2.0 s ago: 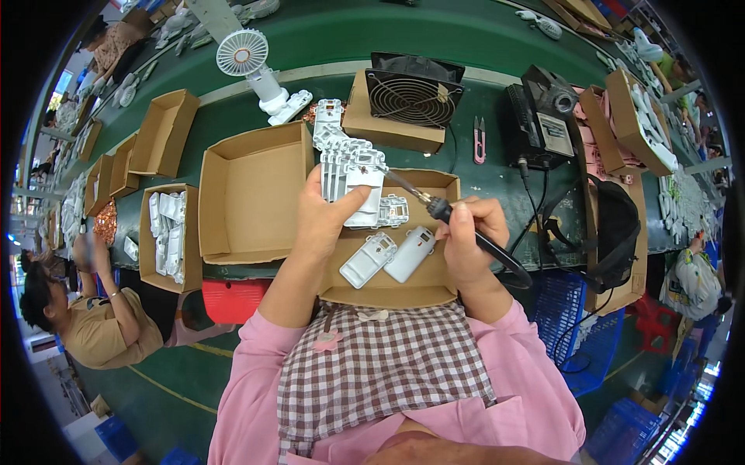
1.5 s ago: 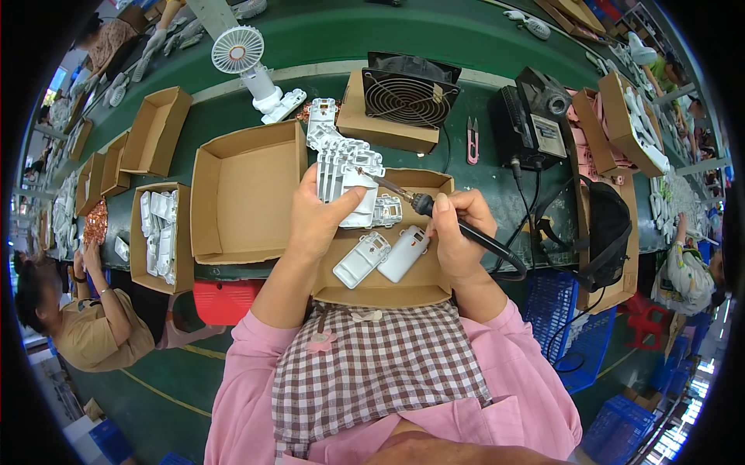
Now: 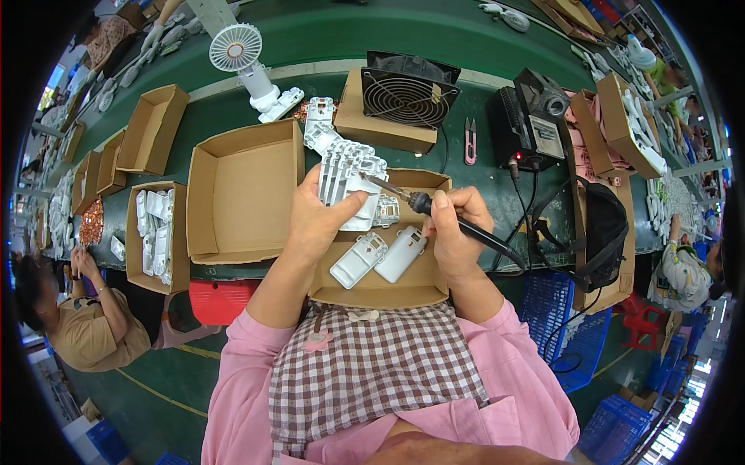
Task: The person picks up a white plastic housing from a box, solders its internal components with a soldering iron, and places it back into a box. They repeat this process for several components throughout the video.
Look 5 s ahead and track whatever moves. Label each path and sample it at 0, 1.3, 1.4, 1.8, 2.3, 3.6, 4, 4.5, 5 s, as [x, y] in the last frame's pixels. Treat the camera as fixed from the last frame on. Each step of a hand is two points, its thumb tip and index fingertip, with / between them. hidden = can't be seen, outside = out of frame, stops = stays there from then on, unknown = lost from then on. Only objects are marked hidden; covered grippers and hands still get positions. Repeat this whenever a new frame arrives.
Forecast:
black soldering iron: [432, 208] [450, 216] [445, 213] [433, 211] [431, 209] [436, 209] [448, 215] [433, 214] [428, 212]
right hand: [439, 196]/[441, 208] [459, 207]/[458, 213] [453, 204]/[455, 211] [441, 200]/[442, 210] [438, 199]/[440, 208] [445, 199]/[447, 208] [459, 209]/[459, 213] [439, 205]/[443, 213] [433, 202]/[438, 212]

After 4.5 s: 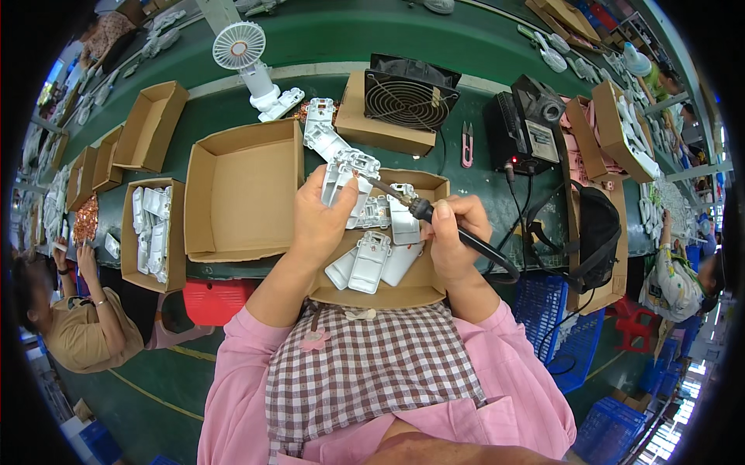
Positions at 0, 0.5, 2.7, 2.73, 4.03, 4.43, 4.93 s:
stack of white plastic housings: [348, 183] [347, 183] [347, 189] [347, 189] [354, 195] [353, 197] [332, 257]
left hand: [355, 184]/[354, 175] [352, 183]/[352, 173] [349, 181]/[357, 179] [349, 181]/[357, 180] [355, 186]/[364, 188] [354, 188]/[364, 186] [293, 258]/[288, 235]

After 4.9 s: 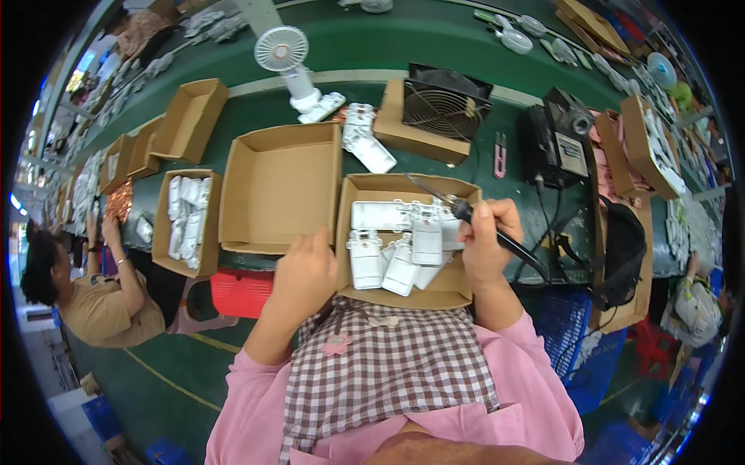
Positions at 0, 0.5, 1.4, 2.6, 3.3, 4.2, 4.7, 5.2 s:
stack of white plastic housings: hidden hidden hidden hidden [231, 193] [245, 210] [218, 186] [329, 180]
empty cardboard tray: [282, 188] [215, 160] [164, 123] stops
cardboard tray of white housings: [186, 221] [186, 221] [212, 219] [255, 186] [256, 193] stops
left hand: [327, 255]/[324, 232] [238, 222]/[225, 216] [176, 222]/[179, 225] [239, 214]/[228, 190] [209, 191]/[218, 179] [234, 218]/[238, 198] [224, 206]/[222, 179] [319, 188]/[353, 167]

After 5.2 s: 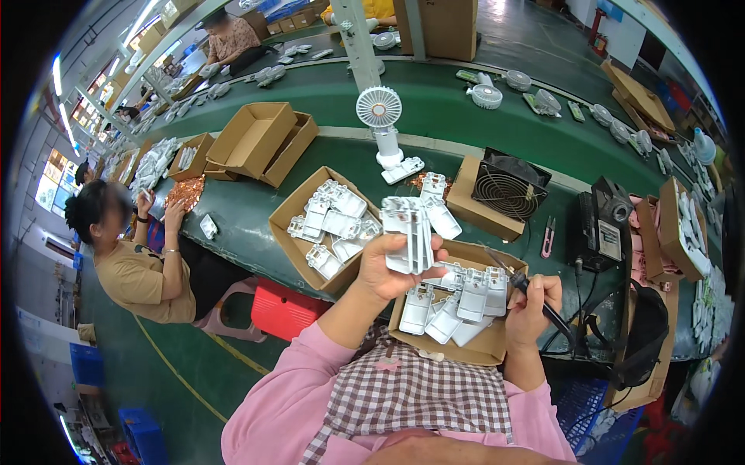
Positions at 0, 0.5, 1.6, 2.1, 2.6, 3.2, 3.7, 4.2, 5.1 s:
black soldering iron: [527, 288] [530, 297] [509, 286] [513, 286] [511, 286] [516, 288] [515, 294] [508, 288] [511, 288]
stack of white plastic housings: [406, 234] [449, 244] stops
left hand: [398, 238]/[428, 227] [458, 255]/[453, 230] [461, 256]/[453, 234] [461, 258]/[454, 234] [464, 260]/[459, 238] [464, 262]/[458, 239] [457, 254]/[454, 236] stops
right hand: [537, 279]/[533, 288] [538, 290]/[537, 293] [515, 278]/[515, 286] [519, 279]/[518, 286] [518, 278]/[517, 286] [522, 280]/[520, 288] [524, 288]/[524, 293] [513, 279]/[514, 289] [515, 279]/[516, 288]

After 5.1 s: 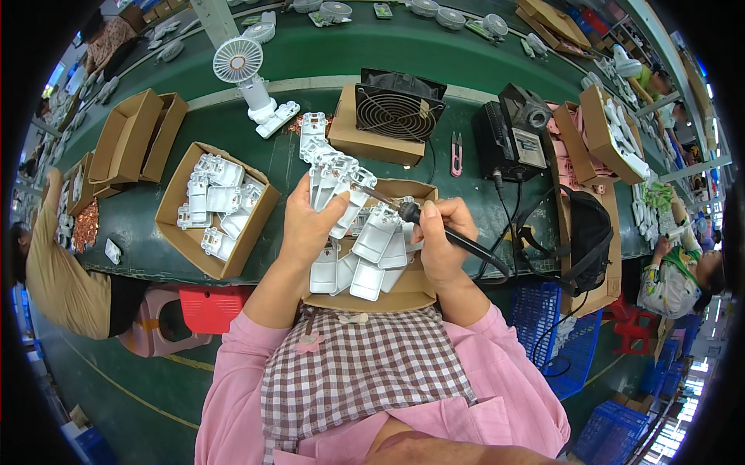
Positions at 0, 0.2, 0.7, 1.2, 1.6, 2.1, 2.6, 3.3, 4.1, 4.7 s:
left hand: [347, 196]/[341, 177] [347, 197]/[341, 177] [350, 198]/[342, 176] [347, 189]/[348, 185] [345, 191]/[348, 188] [347, 191]/[349, 188] [351, 197]/[354, 192] [350, 195]/[349, 185] [345, 192]/[350, 194] [348, 194]/[354, 198]

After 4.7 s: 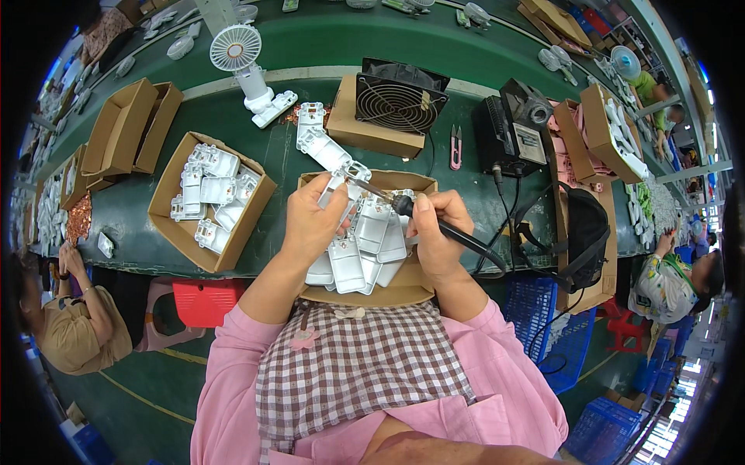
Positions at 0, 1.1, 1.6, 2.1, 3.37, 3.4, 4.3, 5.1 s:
black soldering iron: [416, 212] [440, 212] [434, 213] [434, 214] [425, 212] [424, 212] [422, 212] hidden
stack of white plastic housings: [343, 192] [344, 208] stops
left hand: [345, 185]/[352, 190] [199, 328]/[183, 313] [311, 356]/[308, 355] [322, 406]/[320, 429] outside outside [136, 215]/[125, 205] [213, 202]/[211, 185]
right hand: [418, 200]/[422, 210] [441, 199]/[444, 209] [440, 197]/[443, 210] [440, 200]/[441, 213] [431, 201]/[435, 209] [430, 202]/[434, 210] [425, 200]/[428, 209] unknown

